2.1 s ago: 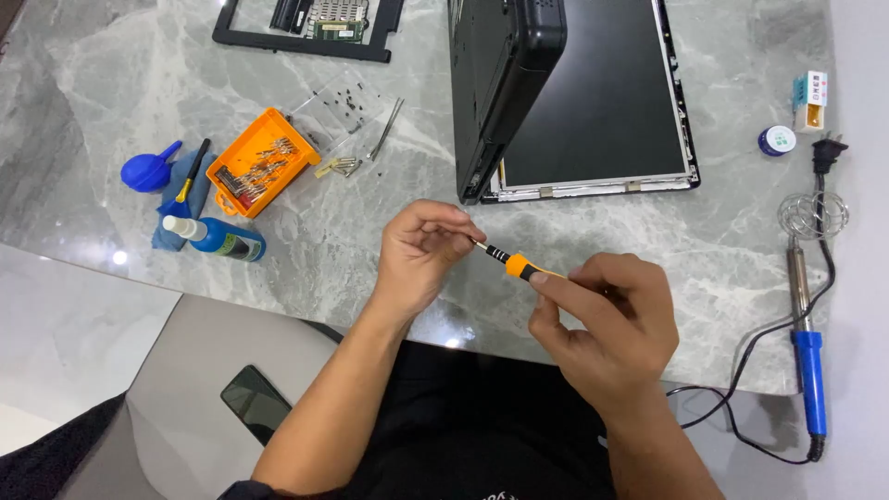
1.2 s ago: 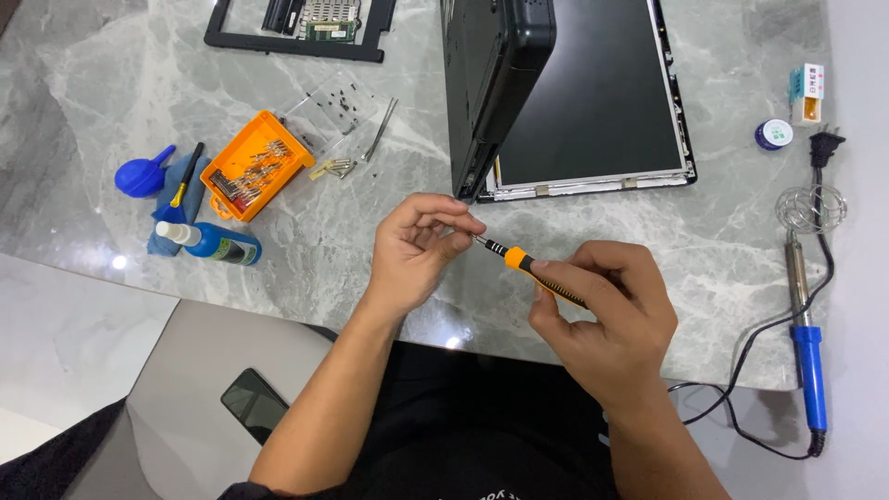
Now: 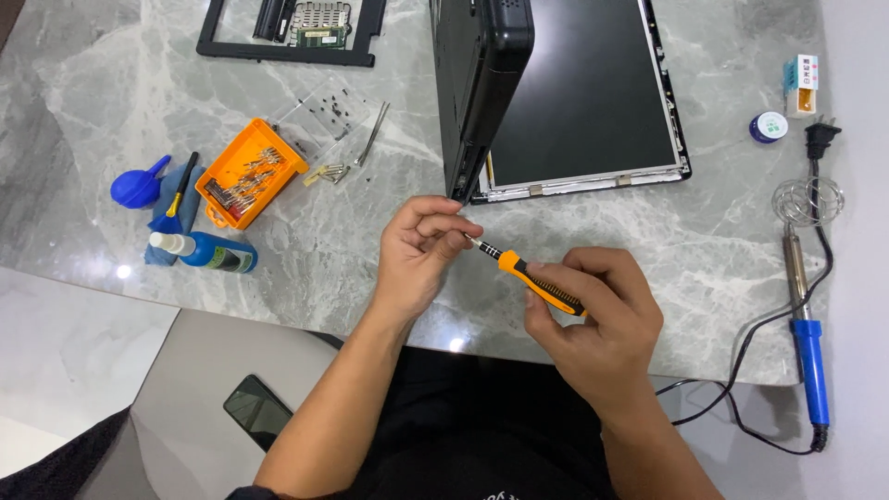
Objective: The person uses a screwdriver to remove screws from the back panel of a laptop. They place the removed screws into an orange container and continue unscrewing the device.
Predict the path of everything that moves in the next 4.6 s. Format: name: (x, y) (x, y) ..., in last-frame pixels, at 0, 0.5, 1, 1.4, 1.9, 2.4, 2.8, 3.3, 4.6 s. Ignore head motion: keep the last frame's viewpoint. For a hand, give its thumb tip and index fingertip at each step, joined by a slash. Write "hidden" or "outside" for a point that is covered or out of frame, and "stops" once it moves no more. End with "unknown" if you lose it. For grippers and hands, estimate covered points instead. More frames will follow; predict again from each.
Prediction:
orange and black screwdriver: (522, 269) (523, 266) (528, 267) (595, 242) (570, 232) (569, 231) (568, 227) (558, 229) (560, 232)
left hand: (464, 233)/(458, 209) (464, 232)/(457, 208) (462, 232)/(459, 206) (506, 243)/(509, 219) (538, 201)/(545, 140) (537, 197)/(545, 158) (540, 200)/(540, 184) (543, 199)/(536, 196) (539, 198)/(538, 196)
right hand: (534, 282)/(535, 266) (539, 278)/(534, 265) (544, 278)/(542, 266) (595, 252)/(608, 239) (566, 242)/(582, 228) (566, 240)/(581, 228) (564, 237)/(580, 227) (551, 239)/(569, 233) (556, 240)/(566, 239)

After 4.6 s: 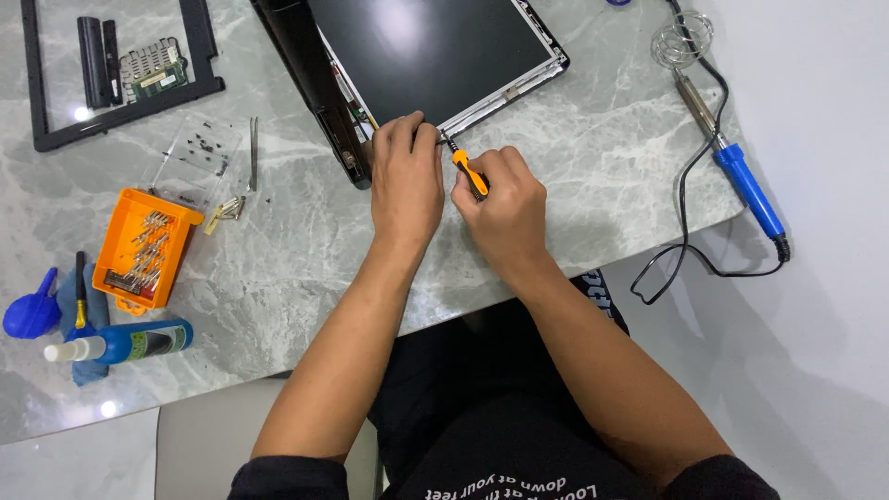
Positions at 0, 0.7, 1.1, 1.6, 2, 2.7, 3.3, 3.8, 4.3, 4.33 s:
orange and black screwdriver: (464, 165) (467, 162) (502, 156) (505, 160) (502, 162) (499, 163) (499, 163) (500, 164) (500, 157) (496, 157)
left hand: (434, 143)/(431, 142) (438, 145)/(432, 144) (440, 144)/(432, 138) (450, 149)/(449, 138) (450, 150)/(450, 149) (451, 150)/(451, 146) (449, 150)/(449, 147) (449, 151)/(447, 147) (439, 146)/(421, 115) (439, 148)/(423, 116)
right hand: (464, 175)/(472, 169) (467, 172)/(475, 165) (506, 163)/(512, 154) (516, 163)/(514, 153) (513, 164)/(510, 155) (508, 168)/(511, 154) (508, 168)/(512, 156) (504, 170)/(512, 157) (500, 163)/(512, 151) (497, 163)/(509, 153)

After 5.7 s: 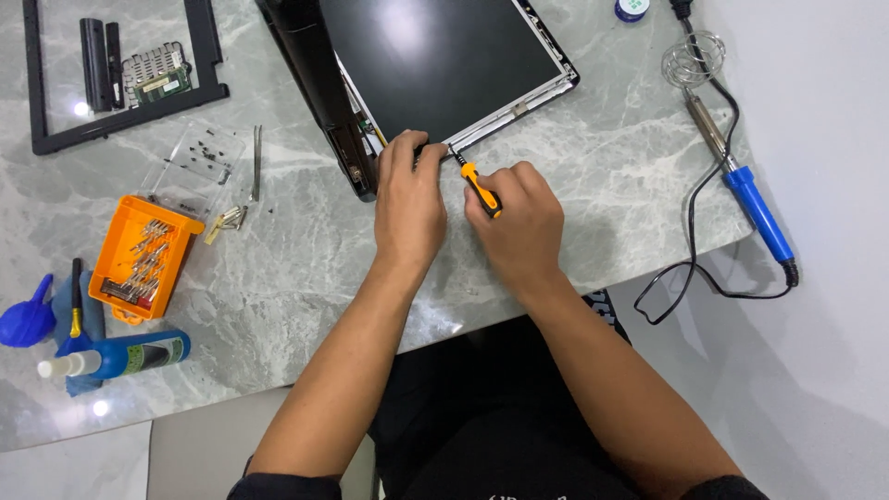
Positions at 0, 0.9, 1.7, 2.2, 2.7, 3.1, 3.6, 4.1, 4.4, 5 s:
orange and black screwdriver: (474, 179) (520, 125) (493, 119) (503, 127) (506, 147) (505, 149) (499, 153) (487, 173) stops
left hand: (430, 169)/(442, 153) (430, 166)/(441, 155) (431, 159)/(442, 152) (432, 156)/(429, 138) (457, 170)/(452, 160) (451, 167)/(450, 166) (454, 168)/(450, 168) (452, 168)/(450, 168) (454, 170)/(450, 165) (449, 167)/(446, 161)
right hand: (472, 190)/(484, 182) (525, 130)/(535, 120) (501, 122)/(500, 104) (517, 129)/(519, 108) (515, 150)/(521, 127) (512, 156)/(521, 129) (506, 159)/(512, 143) (500, 175)/(490, 172) stops

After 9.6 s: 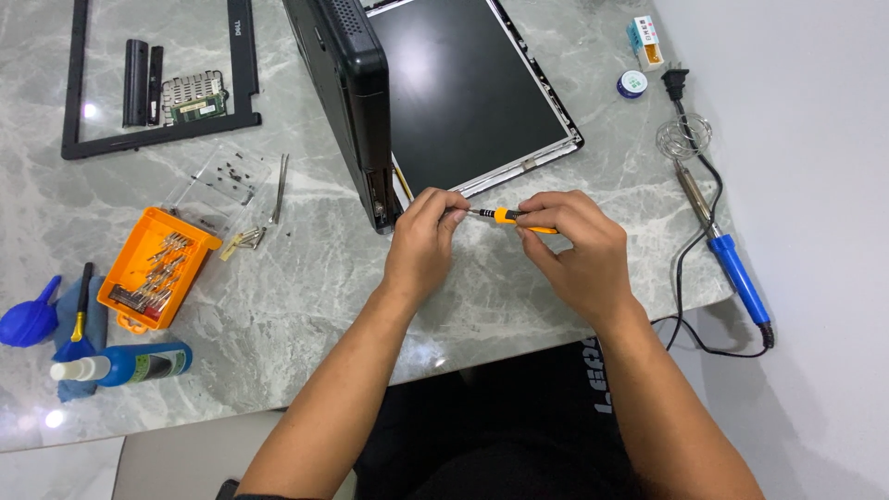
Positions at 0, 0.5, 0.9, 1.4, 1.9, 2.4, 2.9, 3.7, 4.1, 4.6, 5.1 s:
orange and black screwdriver: (508, 217) (518, 209) (497, 214) (490, 218) (490, 215) (489, 215) (485, 221) (488, 233) stops
left hand: (463, 211)/(467, 210) (451, 205)/(452, 184) (443, 201)/(453, 179) (453, 202)/(454, 187) (455, 202)/(456, 193) (456, 200)/(455, 201) (456, 202)/(454, 203) (458, 211)/(462, 204) (458, 211)/(469, 199) (439, 170)/(448, 180) (453, 174)/(451, 185)
right hand: (523, 222)/(517, 218) (526, 214)/(527, 211) (501, 220)/(501, 216) (492, 224)/(493, 220) (490, 223)/(492, 218) (490, 224)/(491, 219) (486, 226)/(495, 233) (495, 239)/(499, 248) (501, 236)/(504, 245) stops

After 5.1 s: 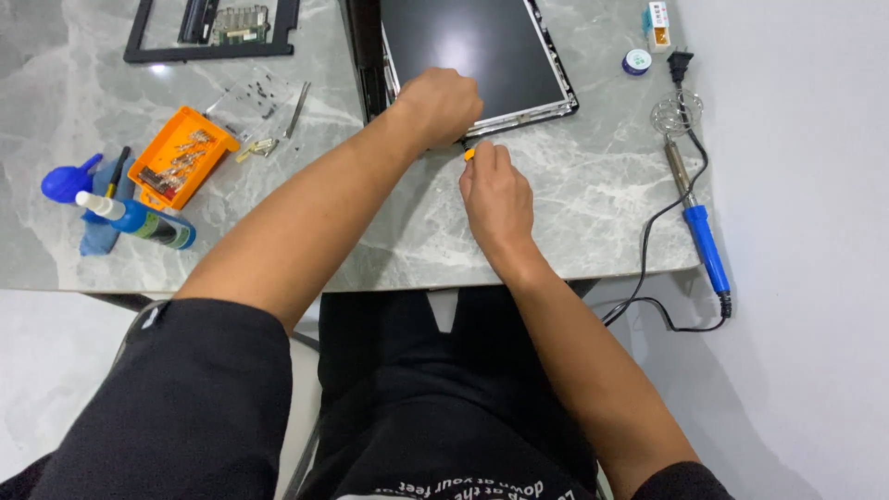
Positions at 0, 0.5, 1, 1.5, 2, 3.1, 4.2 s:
left hand: (450, 113)/(447, 125) (462, 122)/(445, 112) (458, 124)/(447, 113) (462, 125)/(443, 113) (458, 122)/(444, 119) (438, 150)/(451, 132) (438, 137)/(444, 130)
right hand: (477, 165)/(481, 171) (478, 167)/(482, 175) (476, 165)/(477, 171) (491, 175)/(479, 176) (473, 165)/(479, 165) (464, 166)/(468, 159) (473, 158)/(477, 152)

